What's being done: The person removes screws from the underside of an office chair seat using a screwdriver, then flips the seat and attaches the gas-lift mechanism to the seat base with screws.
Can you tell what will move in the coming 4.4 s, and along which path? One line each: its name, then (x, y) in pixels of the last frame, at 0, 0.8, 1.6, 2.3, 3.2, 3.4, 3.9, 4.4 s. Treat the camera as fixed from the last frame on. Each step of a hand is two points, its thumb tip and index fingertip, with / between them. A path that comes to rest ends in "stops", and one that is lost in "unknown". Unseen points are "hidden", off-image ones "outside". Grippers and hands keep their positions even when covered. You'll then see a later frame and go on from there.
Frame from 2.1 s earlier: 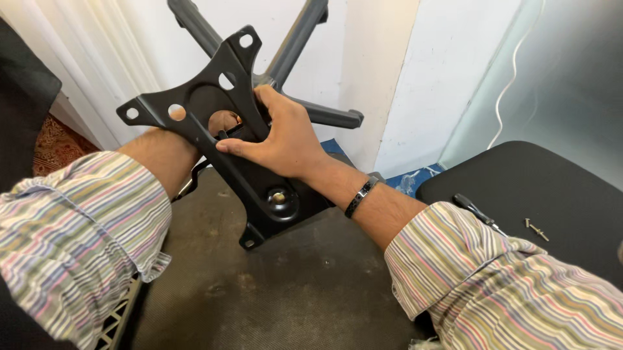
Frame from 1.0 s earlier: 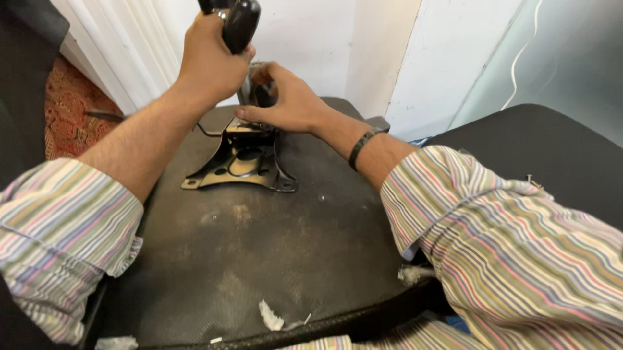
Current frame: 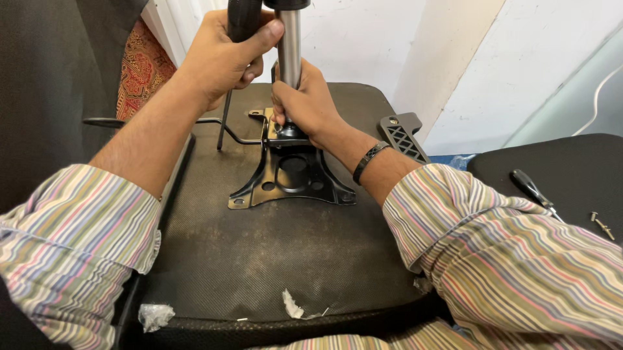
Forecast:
chair gas-lift assembly with black mounting plate: (290, 126) (293, 127) (295, 125) (296, 125) (303, 132) (306, 133) (311, 133) (304, 133)
long screwdriver with thick black handle: (237, 53) (242, 57) (246, 62) (245, 66) (263, 61) (267, 62) (276, 64) (262, 63)
left hand: (278, 29)/(282, 29) (300, 64)/(290, 33) (298, 60)/(288, 42) (295, 57)/(288, 40) (312, 53)/(294, 60) (315, 54)/(296, 61) (321, 63)/(304, 62) (314, 55)/(299, 47)
right hand: (274, 89)/(277, 80) (333, 113)/(339, 107) (335, 121)/(336, 115) (336, 122)/(339, 117) (351, 121)/(354, 118) (373, 103)/(377, 103) (506, 171)/(510, 168) (546, 211)/(559, 209)

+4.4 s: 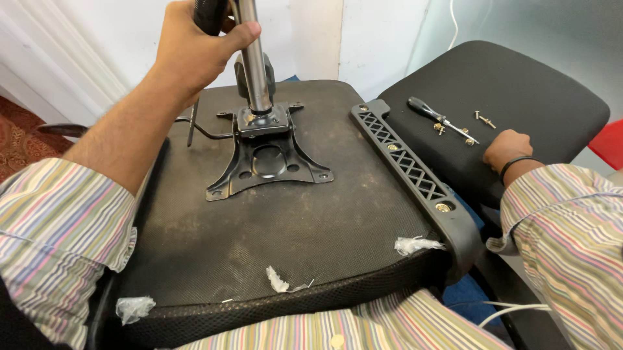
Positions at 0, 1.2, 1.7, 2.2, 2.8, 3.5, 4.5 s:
chair gas-lift assembly with black mounting plate: (261, 111) (242, 105) stops
long screwdriver with thick black handle: (204, 44) (208, 50) (216, 54) stops
short metal screw with washer: hidden (298, 118) (315, 160) (313, 169) stops
left hand: (257, 29)/(239, 23) (249, 36)/(230, 25) (251, 41)/(227, 22) (251, 41)/(226, 21) stops
right hand: (491, 154)/(501, 150) (295, 108)/(295, 117) (315, 149)/(314, 159) (308, 157)/(310, 166) (309, 161)/(309, 169) (304, 163)/(308, 164) (311, 182)/(311, 168)

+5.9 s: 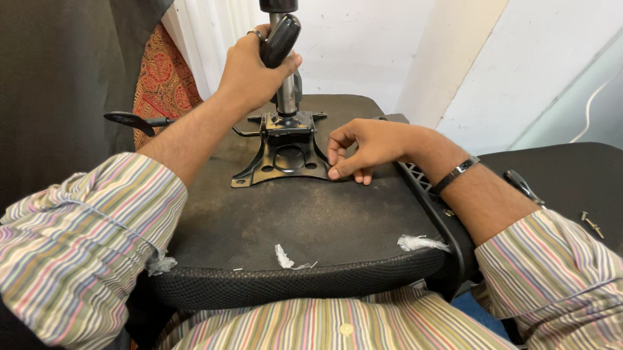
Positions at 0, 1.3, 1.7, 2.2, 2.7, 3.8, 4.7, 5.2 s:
chair gas-lift assembly with black mounting plate: (287, 115) (310, 122) stops
long screwdriver with thick black handle: (267, 69) (285, 75) (289, 75) (283, 74) (283, 73) (278, 76) stops
short metal screw with washer: (334, 174) (355, 190) stops
short metal screw with washer: hidden hidden hidden hidden (373, 76) (256, 183) stops
left hand: (298, 58)/(280, 40) (324, 66)/(311, 66) (326, 68)/(313, 67) (322, 67)/(312, 67) (322, 70)/(313, 69) (314, 72)/(300, 73) stops
right hand: (337, 175)/(342, 167) (425, 122)/(431, 129) (505, 193)/(513, 191) (521, 189)/(524, 194) (383, 79)/(382, 70) (264, 185)/(257, 180) (259, 187)/(255, 180) (254, 190)/(262, 180)

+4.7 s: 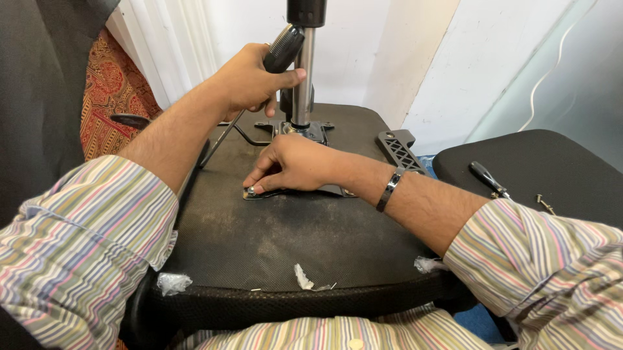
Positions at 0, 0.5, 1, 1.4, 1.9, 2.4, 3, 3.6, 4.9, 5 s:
long screwdriver with thick black handle: (265, 78) (265, 78) (265, 79) (264, 80) (261, 83) (252, 82) (256, 82) (260, 81) (273, 89) (272, 91)
left hand: (303, 75)/(287, 76) (303, 75)/(288, 77) (302, 76)/(287, 75) (303, 77)/(288, 79) (301, 77)/(286, 79) (293, 68)/(294, 65) (300, 72)/(291, 66) (302, 79)/(296, 75) (311, 93)/(301, 74) (309, 94)/(298, 73)
right hand: (256, 195)/(250, 188) (250, 197)/(256, 187) (253, 198)/(256, 183) (249, 197)/(251, 185) (251, 200)/(264, 188) (256, 198)/(265, 190) (249, 203)/(264, 190) (320, 134)/(346, 140) (453, 90)/(455, 91) (403, 78)/(403, 77)

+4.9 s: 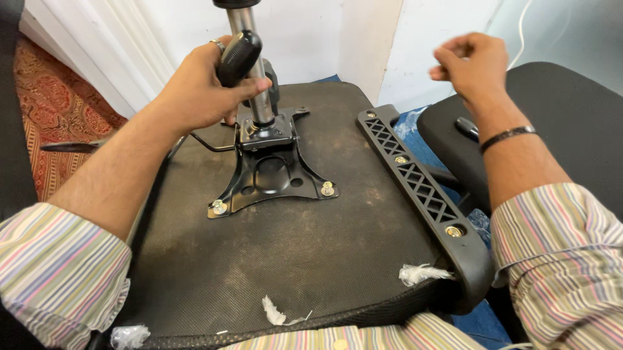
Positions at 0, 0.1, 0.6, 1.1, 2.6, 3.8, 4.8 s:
left hand: (266, 87)/(253, 64) (264, 88)/(250, 64) (267, 89)/(239, 61) (264, 78)/(247, 75) stops
right hand: (434, 57)/(437, 57) (376, 51)/(377, 49) (301, 99)/(303, 103) (303, 100)/(302, 108) (295, 109)/(304, 108) stops

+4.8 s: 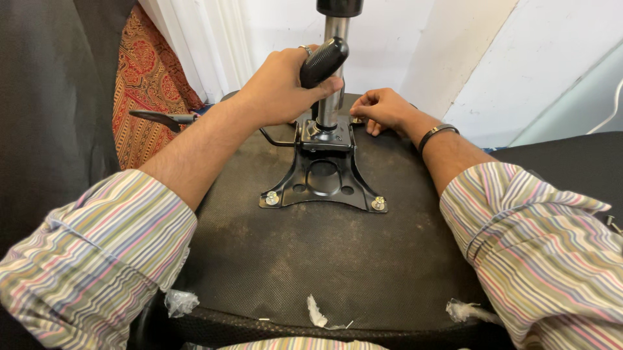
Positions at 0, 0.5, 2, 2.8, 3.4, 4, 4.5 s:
long screwdriver with thick black handle: (304, 87) (304, 90) (314, 97) (248, 16) (235, 29) (240, 39) (239, 41)
short metal screw with washer: hidden hidden hidden hidden (296, 95) (287, 113) (287, 116)
left hand: (340, 86)/(322, 80) (343, 86)/(329, 79) (351, 97)/(342, 80) outside (255, 13)/(253, 7) (261, 20)/(257, 18) (259, 23)/(259, 16)
right hand: (354, 113)/(359, 115) (360, 116)/(362, 119) (487, 161)/(490, 160) (368, 58)/(370, 51) (299, 89)/(296, 89) (290, 108)/(289, 109) (291, 112)/(288, 112)

